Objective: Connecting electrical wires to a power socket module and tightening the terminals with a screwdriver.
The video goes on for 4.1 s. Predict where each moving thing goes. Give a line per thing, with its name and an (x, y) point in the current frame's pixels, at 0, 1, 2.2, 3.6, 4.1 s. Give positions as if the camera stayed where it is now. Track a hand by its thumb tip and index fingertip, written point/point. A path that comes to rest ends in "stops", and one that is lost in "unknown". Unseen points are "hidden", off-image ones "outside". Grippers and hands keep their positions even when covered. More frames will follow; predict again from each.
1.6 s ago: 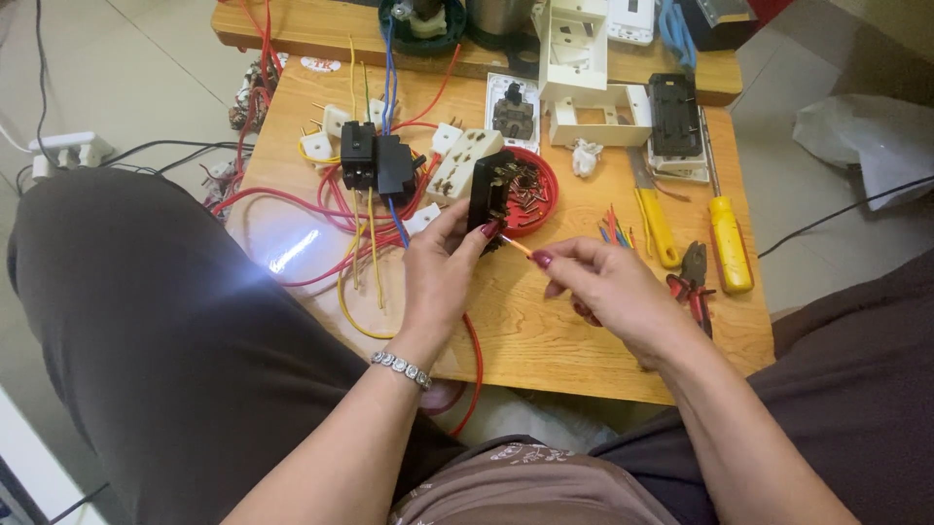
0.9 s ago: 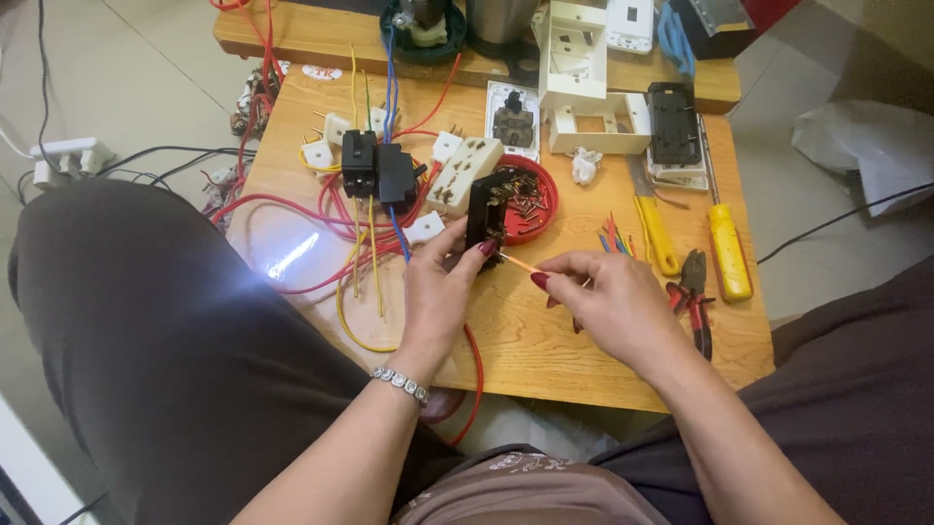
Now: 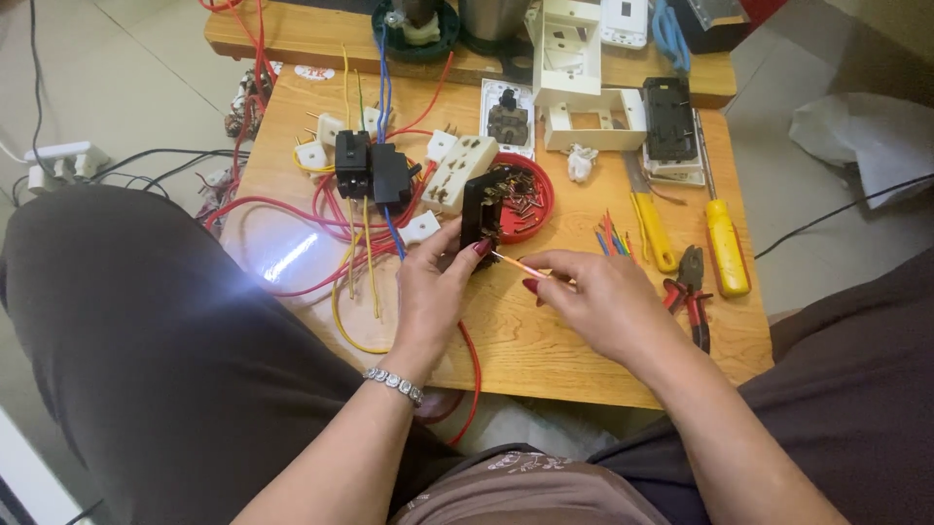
black socket base: (482, 213) (486, 214) (483, 220) (487, 235) (486, 234)
orange tester screwdriver: (528, 270) (523, 270) (522, 273) (528, 290) (536, 299)
right hand: (548, 290)/(526, 273) (546, 286)/(531, 279) (547, 292)/(529, 276) (539, 297)/(523, 292) (533, 286)/(513, 292)

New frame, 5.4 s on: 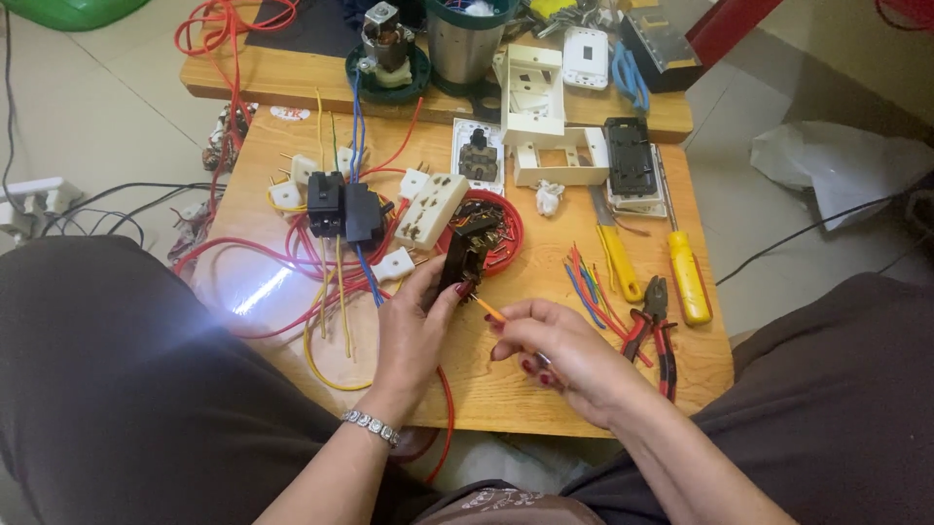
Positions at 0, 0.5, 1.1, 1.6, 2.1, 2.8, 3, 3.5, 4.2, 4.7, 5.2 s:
black socket base: (461, 267) (462, 269) (459, 265) (461, 268) (454, 255) (459, 258) (459, 260) (460, 261) (461, 260) (457, 252) (453, 240)
orange tester screwdriver: (504, 321) (497, 316) (494, 311) (503, 320) (528, 289) (514, 293) (512, 294) (509, 293) (508, 291) (519, 274) (527, 301)
left hand: (463, 287)/(457, 254) (461, 294)/(455, 261) (461, 285)/(455, 252) (461, 288)/(455, 256) (456, 275)/(447, 242) (457, 276)/(452, 246) (457, 278)/(452, 246) (459, 279)/(457, 245) (464, 280)/(463, 250) (457, 261)/(450, 231) (447, 250)/(446, 232)
right hand: (504, 331)/(502, 318) (513, 330)/(492, 321) (504, 321)/(492, 313) (504, 319)/(495, 306) (536, 311)/(529, 278) (532, 310)/(518, 291) (530, 311)/(518, 293) (535, 307)/(514, 296) (530, 307)/(513, 300) (540, 289)/(525, 273) (533, 273)/(525, 263)

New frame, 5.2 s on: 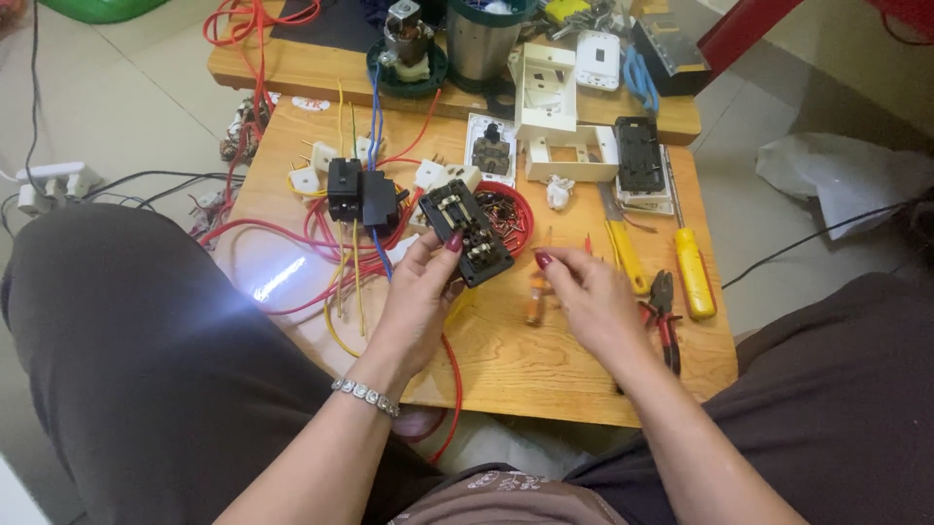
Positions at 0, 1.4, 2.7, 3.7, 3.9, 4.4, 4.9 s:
black socket base: (466, 233) (530, 258) (527, 251) (529, 278) (532, 278) (523, 278) (530, 283)
white socket cover: (450, 179) (453, 195) (497, 209) (509, 247) (512, 246) (528, 246) (539, 256)
orange tester screwdriver: (537, 292) (496, 291) stops
yellow socket wire: (340, 343) (470, 320) (457, 319) (456, 329) (456, 329) (461, 327) (466, 322)
left hand: (460, 241)/(458, 226) (453, 250)/(433, 215) (454, 225)/(430, 206) (466, 237)/(449, 186) (469, 239)/(454, 192) (492, 240)/(469, 186) (503, 261)/(487, 206)
right hand: (542, 267)/(534, 259) (573, 242)/(559, 263) (578, 241)/(553, 245) (577, 234)/(548, 251) (581, 232)/(547, 251) (588, 238)/(547, 250) (606, 218)/(549, 248)

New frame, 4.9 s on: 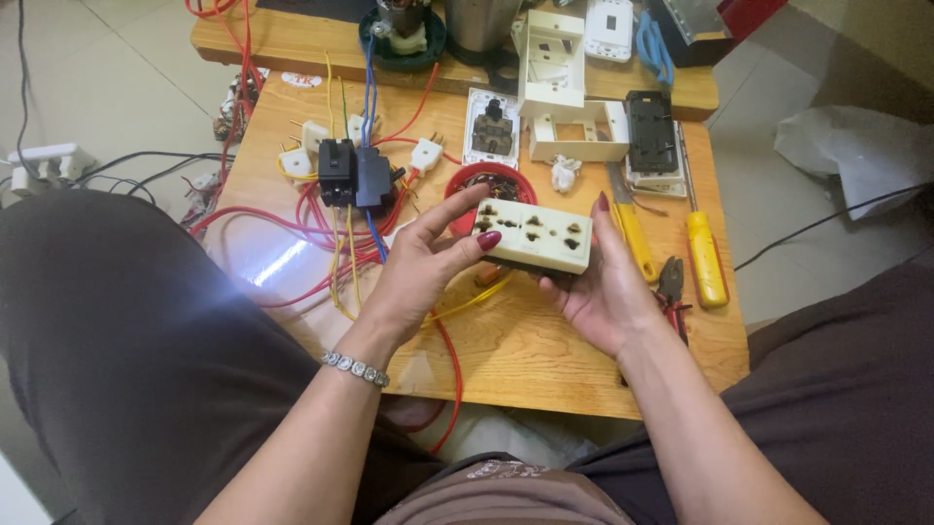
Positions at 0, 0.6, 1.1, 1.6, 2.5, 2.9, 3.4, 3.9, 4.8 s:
black socket base: (528, 267) (521, 271) (527, 218) (520, 217) (476, 252) (477, 256) (476, 257) (477, 257) (456, 243)
white socket cover: (533, 235) (522, 244) (523, 243) (516, 240) (495, 230) (490, 244) (488, 243) (488, 245) (466, 229)
yellow socket wire: (458, 308) (457, 305) (459, 290) (456, 300) (450, 332) (451, 336) (451, 334) (455, 337) (449, 326)
left hand: (498, 243)/(482, 185) (484, 228)/(475, 206) (487, 230)/(479, 191) (479, 218)/(470, 195) (496, 242)/(475, 201) (489, 228)/(461, 202) (477, 216)/(460, 224) (486, 219)/(468, 227) (445, 208)/(438, 227)
right hand: (609, 197)/(549, 230) (557, 224)/(544, 227) (538, 232)/(542, 207) (512, 286)/(542, 218) (499, 282)/(497, 243) (502, 267)/(503, 223) (500, 255)/(501, 229) (501, 257)/(501, 232) (470, 293)/(490, 223)

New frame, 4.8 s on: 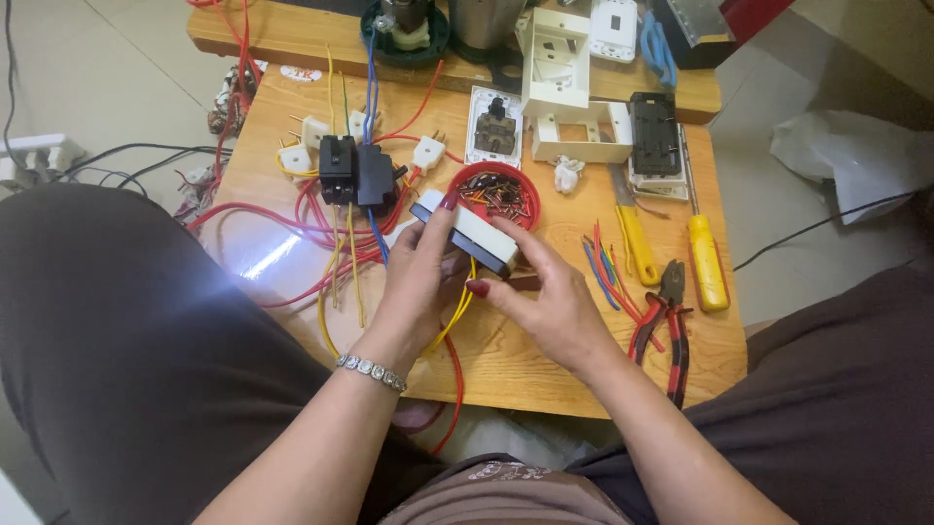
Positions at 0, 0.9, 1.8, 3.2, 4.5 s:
black socket base: (458, 241) (474, 246) (492, 260) (515, 207) (477, 263)
white socket cover: (468, 226) (483, 228) (502, 238) (514, 233) (500, 202)
yellow socket wire: (450, 324) (458, 329) (462, 332) (345, 314) (345, 308)
left hand: (448, 205)/(439, 223) (471, 209)/(446, 215) (508, 239)/(474, 183) (483, 225)/(474, 187) (467, 223)/(477, 224)
right hand: (474, 291)/(493, 220) (498, 273)/(510, 219) (549, 225)/(514, 250) (540, 232)/(547, 194) (506, 281)/(503, 249)

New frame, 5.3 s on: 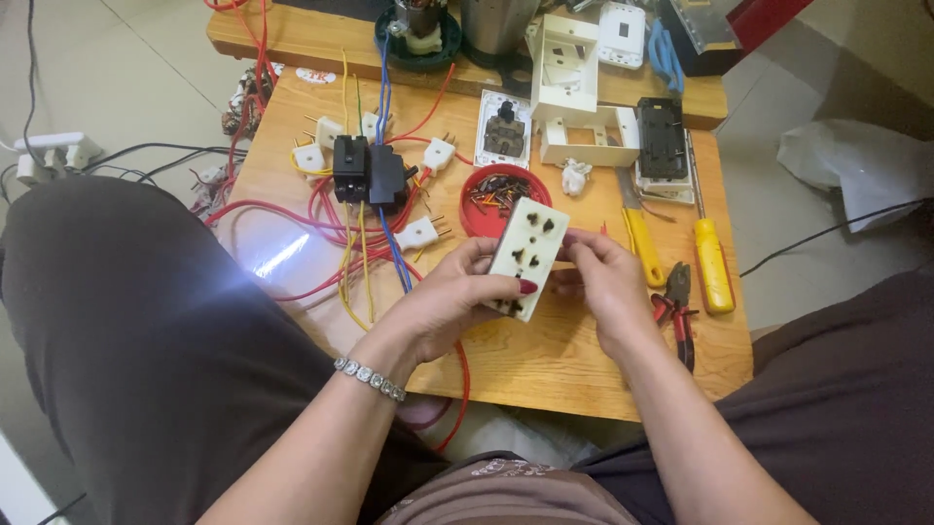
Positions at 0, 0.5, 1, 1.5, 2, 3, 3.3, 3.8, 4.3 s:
black socket base: (458, 267) (444, 269) (466, 289) (444, 256) (422, 221) (434, 228) stops
white socket cover: (525, 257) (438, 217) (465, 235) (470, 230) (455, 229) (466, 240) stops
orange tester screwdriver: hidden (506, 269) (539, 295) (532, 307) stops
red dish of screws: (504, 203) (509, 218) (520, 229) stops
yellow socket wire: (355, 318) (433, 315) (452, 320) (456, 321) (460, 310) (465, 319) stops
left hand: (530, 296)/(517, 253) (457, 218)/(417, 210) (482, 244)/(452, 226) (490, 235)/(462, 227) (466, 219)/(446, 225) (478, 230)/(463, 234) stops
right hand: (573, 248)/(562, 236) (542, 279)/(532, 247) (573, 263)/(568, 235) (482, 271)/(498, 237) (574, 249)/(573, 224) (571, 256)/(565, 249) (586, 249)/(570, 237) (561, 241)/(558, 236) (562, 246)/(558, 239)

